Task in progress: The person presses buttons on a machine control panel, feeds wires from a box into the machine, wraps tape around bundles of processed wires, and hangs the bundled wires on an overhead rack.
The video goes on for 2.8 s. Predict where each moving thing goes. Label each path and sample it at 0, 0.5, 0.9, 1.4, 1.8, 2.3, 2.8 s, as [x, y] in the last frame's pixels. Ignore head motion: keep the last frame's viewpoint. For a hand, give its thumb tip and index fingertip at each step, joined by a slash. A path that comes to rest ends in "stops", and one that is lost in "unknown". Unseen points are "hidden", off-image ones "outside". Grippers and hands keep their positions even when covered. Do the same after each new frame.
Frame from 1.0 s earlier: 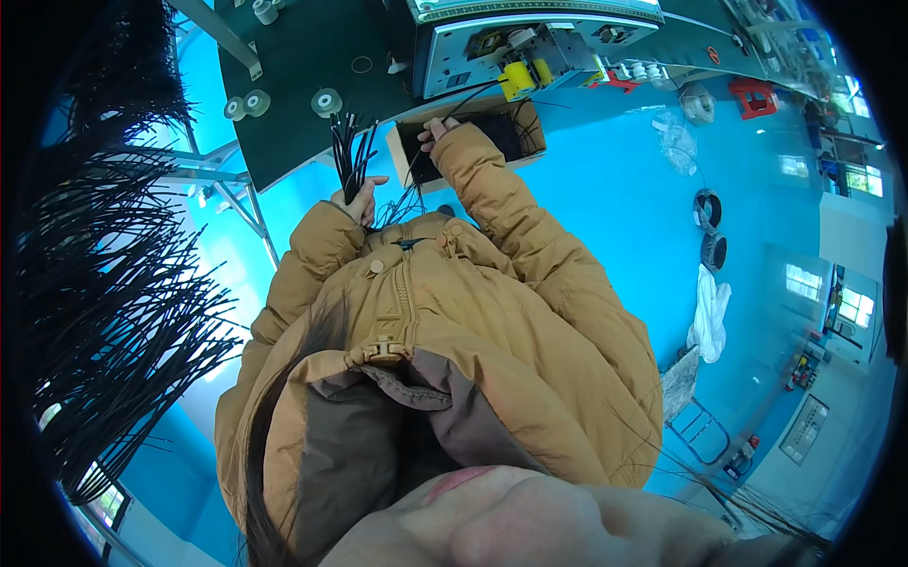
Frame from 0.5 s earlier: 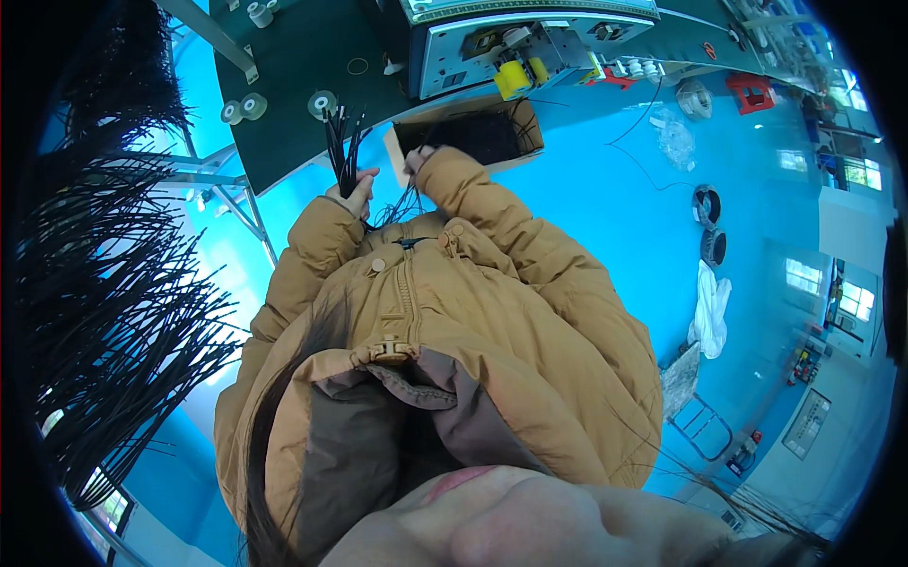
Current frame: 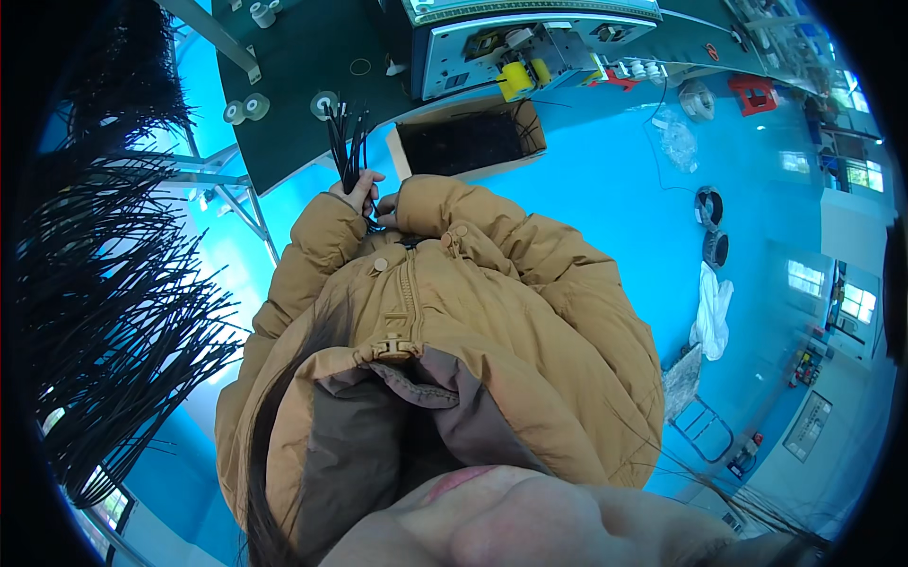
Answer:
single black wire: hidden [423, 127] [428, 135] [432, 147] [414, 183] hidden hidden
single black wire: hidden hidden hidden hidden hidden [453, 99] [429, 123]
right hand: [390, 227]/[390, 219] [446, 105]/[442, 102] [443, 111]/[434, 118] [449, 121]/[440, 130] [419, 170]/[416, 169] [390, 217]/[396, 212] [434, 112]/[433, 102]

